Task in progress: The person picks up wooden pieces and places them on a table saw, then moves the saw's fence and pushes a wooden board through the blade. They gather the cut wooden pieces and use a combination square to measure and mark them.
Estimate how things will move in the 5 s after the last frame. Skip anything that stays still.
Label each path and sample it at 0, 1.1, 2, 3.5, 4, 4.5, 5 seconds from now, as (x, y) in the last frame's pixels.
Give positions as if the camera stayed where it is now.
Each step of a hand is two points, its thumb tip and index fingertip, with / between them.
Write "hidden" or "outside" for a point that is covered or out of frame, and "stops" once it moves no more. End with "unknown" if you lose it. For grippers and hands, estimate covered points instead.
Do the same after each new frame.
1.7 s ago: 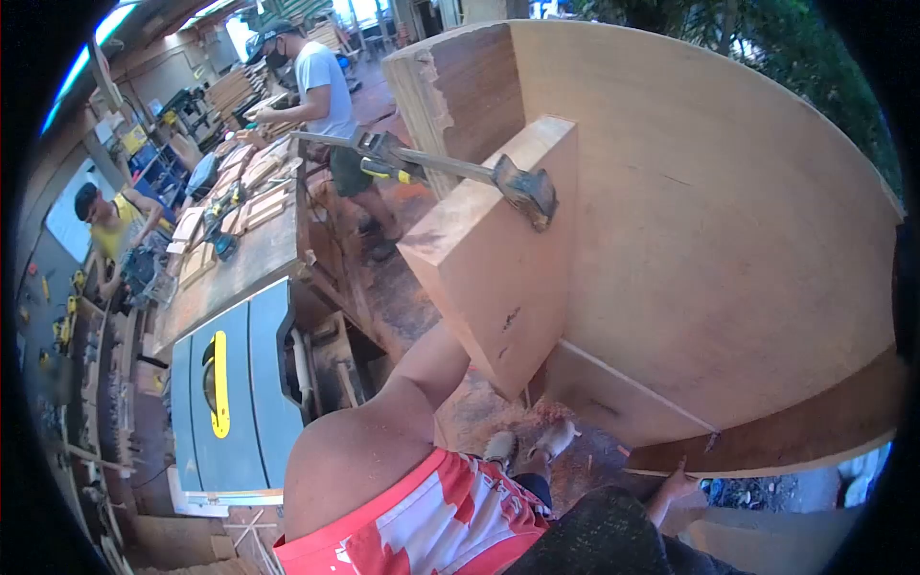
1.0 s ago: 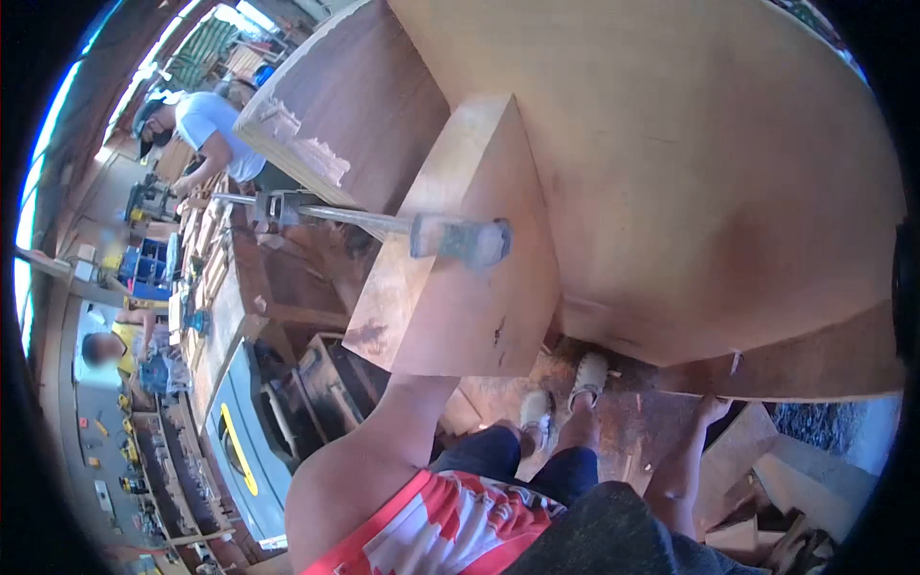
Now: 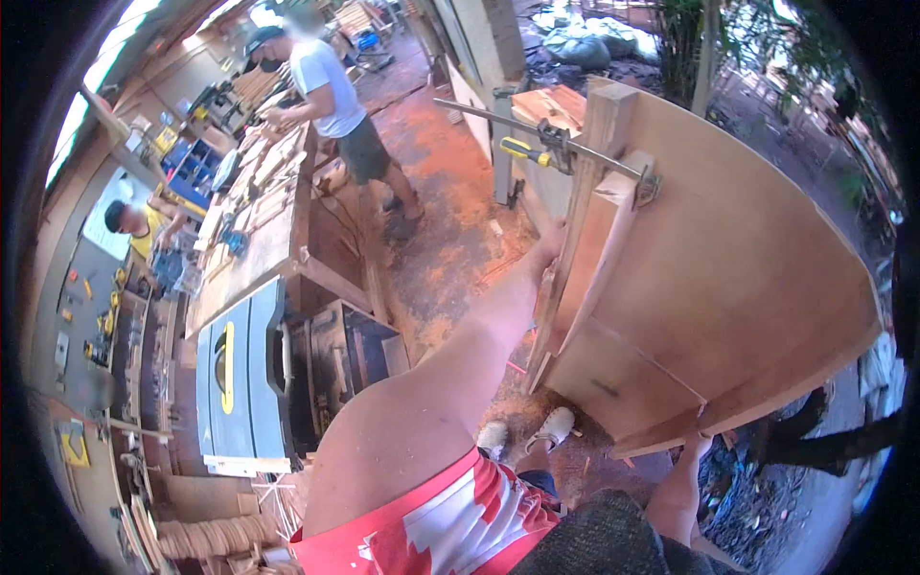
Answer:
large plywood cabinet with bar clamp: (690, 280) (722, 276) stops
blue table saw with yellow insert: (247, 381) (247, 381) (247, 381) (248, 395) (252, 406) (233, 408) (225, 398)
right hand: (695, 416)/(703, 413) (535, 402)/(544, 394) (389, 429)/(390, 419) (269, 433)/(272, 418) (271, 451)/(275, 435) (236, 474)/(236, 462) (202, 457)/(196, 445)

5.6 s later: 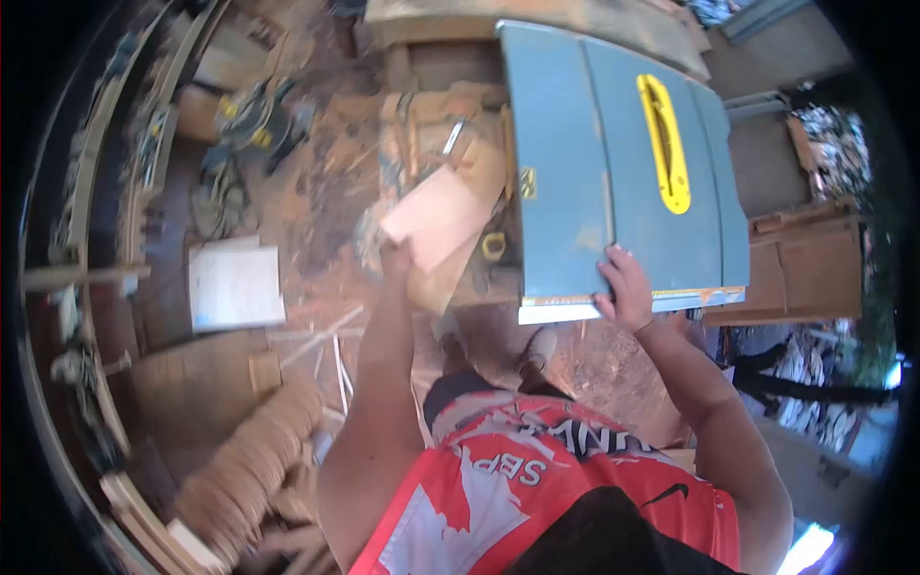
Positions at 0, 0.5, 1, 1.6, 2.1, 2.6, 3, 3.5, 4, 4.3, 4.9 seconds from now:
small pale pinkish board: (436, 217) (406, 204) (430, 183) (424, 241) (417, 234) (446, 364) (455, 375) (451, 277) (444, 249) (439, 252) (425, 252)
left hand: (408, 234)/(399, 228) (359, 203)/(368, 200) (381, 209)/(409, 203) (388, 266)/(408, 261) (402, 272)/(418, 268) (439, 404)/(460, 398) (446, 425)/(460, 407) (401, 480)/(395, 476) (443, 511)/(440, 510) (484, 512)/(485, 511) (464, 536)/(463, 532)
right hand: (598, 291)/(604, 259) (601, 292)/(610, 256) (599, 291)/(609, 253) (597, 290)/(604, 253) (601, 292)/(607, 262) (603, 306)/(599, 281) (481, 412)/(466, 400) (456, 297)/(452, 300) (457, 267)/(469, 268) (454, 258)/(485, 257) (378, 403)/(371, 373)

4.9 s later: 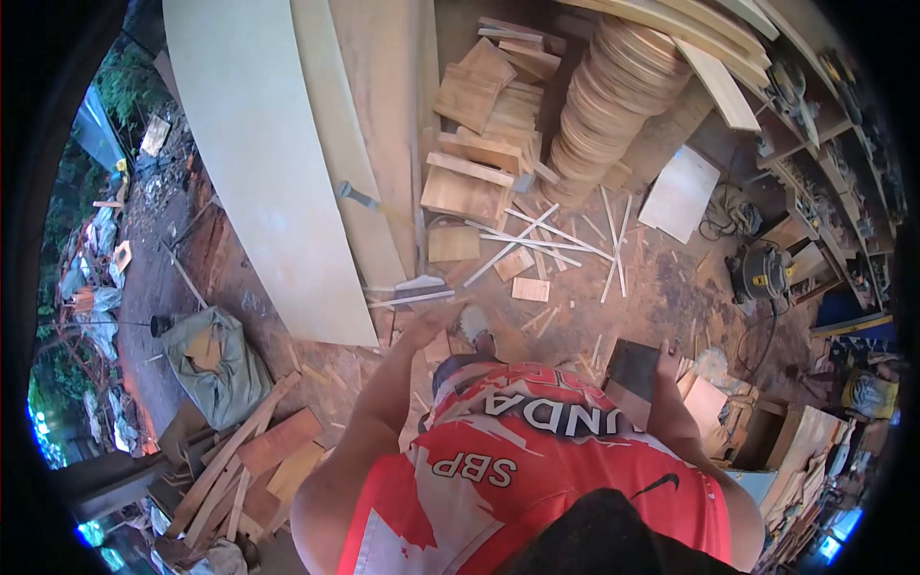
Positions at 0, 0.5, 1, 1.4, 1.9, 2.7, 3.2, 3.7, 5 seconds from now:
square wooden board with a knot: (466, 98) (466, 98) (466, 98) (465, 97) (475, 100) (586, 262) (653, 304) (667, 319) (740, 385)
plain square wooden board: (489, 65) (489, 65) (489, 65) (486, 68) (524, 63) (686, 182) (734, 312) (758, 435) (746, 392)
left hand: (446, 322)/(442, 319) (405, 329)/(406, 335) (423, 337)/(424, 343) (442, 343)/(445, 348) (429, 235)/(427, 233) (518, 322)/(550, 241) (601, 261)/(619, 238) (646, 311)/(654, 283) (695, 404)/(718, 362)
right hand: (662, 336)/(673, 337) (599, 274)/(616, 270) (500, 107)/(515, 107) (482, 87)/(492, 85) (527, 100)/(534, 88) (669, 245)/(635, 193) (730, 367)/(716, 333) (749, 467)/(751, 449) (726, 437)/(724, 408)

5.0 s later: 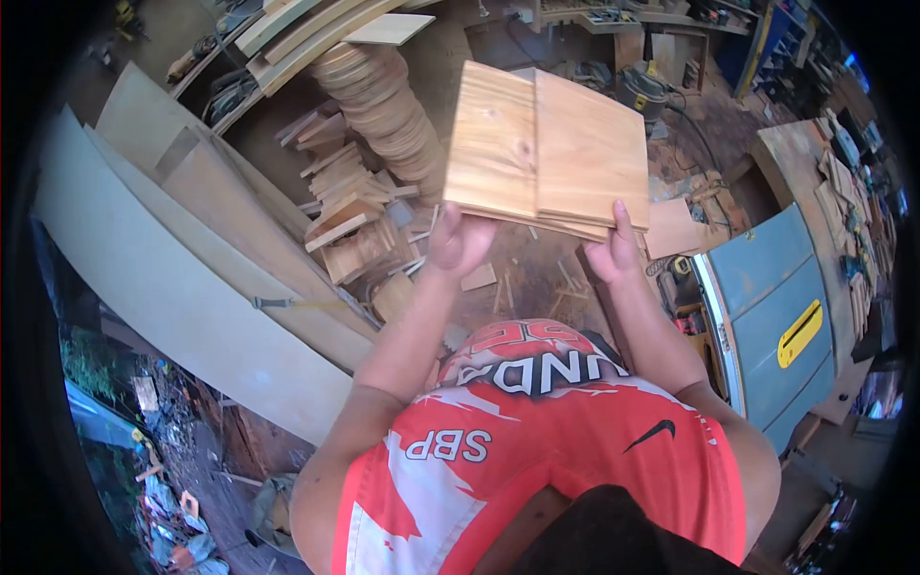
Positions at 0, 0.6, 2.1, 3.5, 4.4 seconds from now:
square wooden board with a knot: (503, 144) (504, 222) (538, 172) (736, 224) (771, 258)
plain square wooden board: (586, 151) (587, 177) (608, 215) (768, 355) (761, 359)
left hand: (431, 191)/(472, 156) (506, 213)/(515, 199) (535, 203)/(543, 204) (713, 232)/(717, 240) (734, 324)/(731, 333)
right hand: (619, 198)/(596, 184) (642, 207)/(645, 181) (640, 250)/(659, 225) (744, 419)/(748, 412) (740, 432)/(760, 427)

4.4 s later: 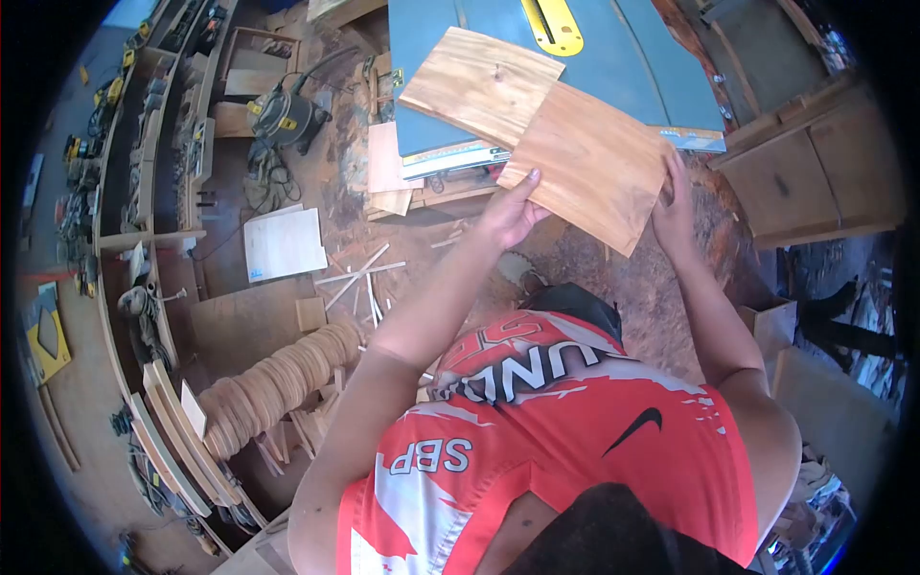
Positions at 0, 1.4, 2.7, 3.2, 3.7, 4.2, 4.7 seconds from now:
square wooden board with a knot: (479, 86) (471, 99) (391, 110) (383, 103) (391, 73) (412, 82) (423, 90)
plain square wooden board: (586, 165) (586, 135) (496, 98) (556, 123) (514, 95) (509, 85) (510, 82)
left hand: (537, 166)/(548, 160) (446, 124)/(405, 85) (363, 125)/(360, 107) (343, 112)/(354, 92) (329, 89)/(343, 82) (355, 111)/(355, 97) (390, 124)/(372, 117)
right hand: (657, 182)/(663, 156) (628, 153)/(627, 147) (548, 139)/(528, 111) (579, 176)/(560, 150) (532, 152)/(513, 129) (517, 143)/(507, 122) (520, 144)/(510, 122)

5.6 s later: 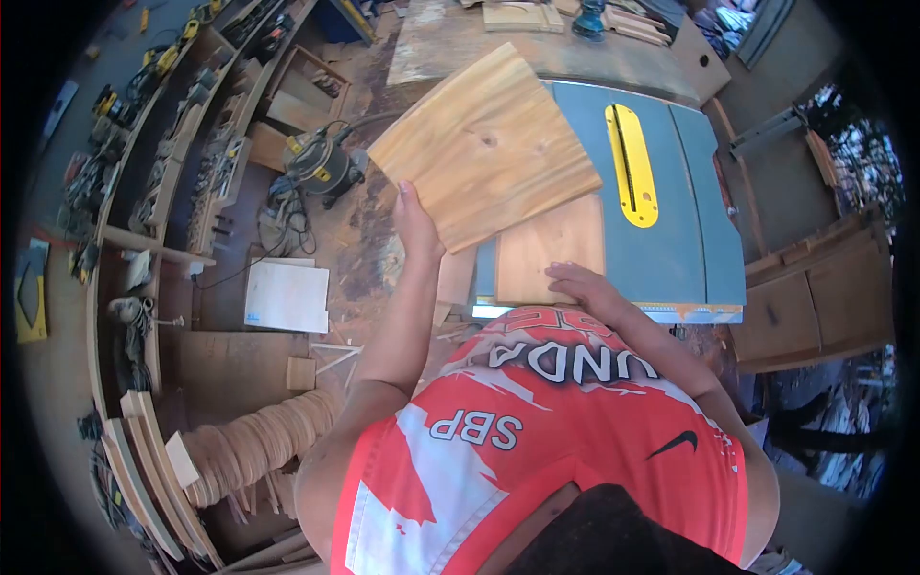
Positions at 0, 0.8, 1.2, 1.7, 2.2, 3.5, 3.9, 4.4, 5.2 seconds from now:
square wooden board with a knot: (484, 148) (491, 204) (532, 233) (521, 268) (420, 351) (248, 258) (270, 185) (327, 121) (410, 73)
plain square wooden board: (551, 256) (560, 258) (561, 241) stops
left hand: (402, 179)/(421, 170) (419, 222)/(432, 217) (466, 233)/(477, 234) (479, 226)/(465, 221) (406, 338)/(424, 349) (252, 253)/(261, 258) (283, 173)/(285, 184) (336, 92)/(341, 105) (373, 21)/(386, 27)
right hand: (560, 308)/(554, 286) (560, 301)/(555, 281) (587, 249)/(585, 230) (576, 259)/(562, 247) (451, 343)/(433, 325) (334, 221)/(345, 217) (398, 214)/(415, 216) (376, 194)/(390, 199) (449, 165)/(456, 167)

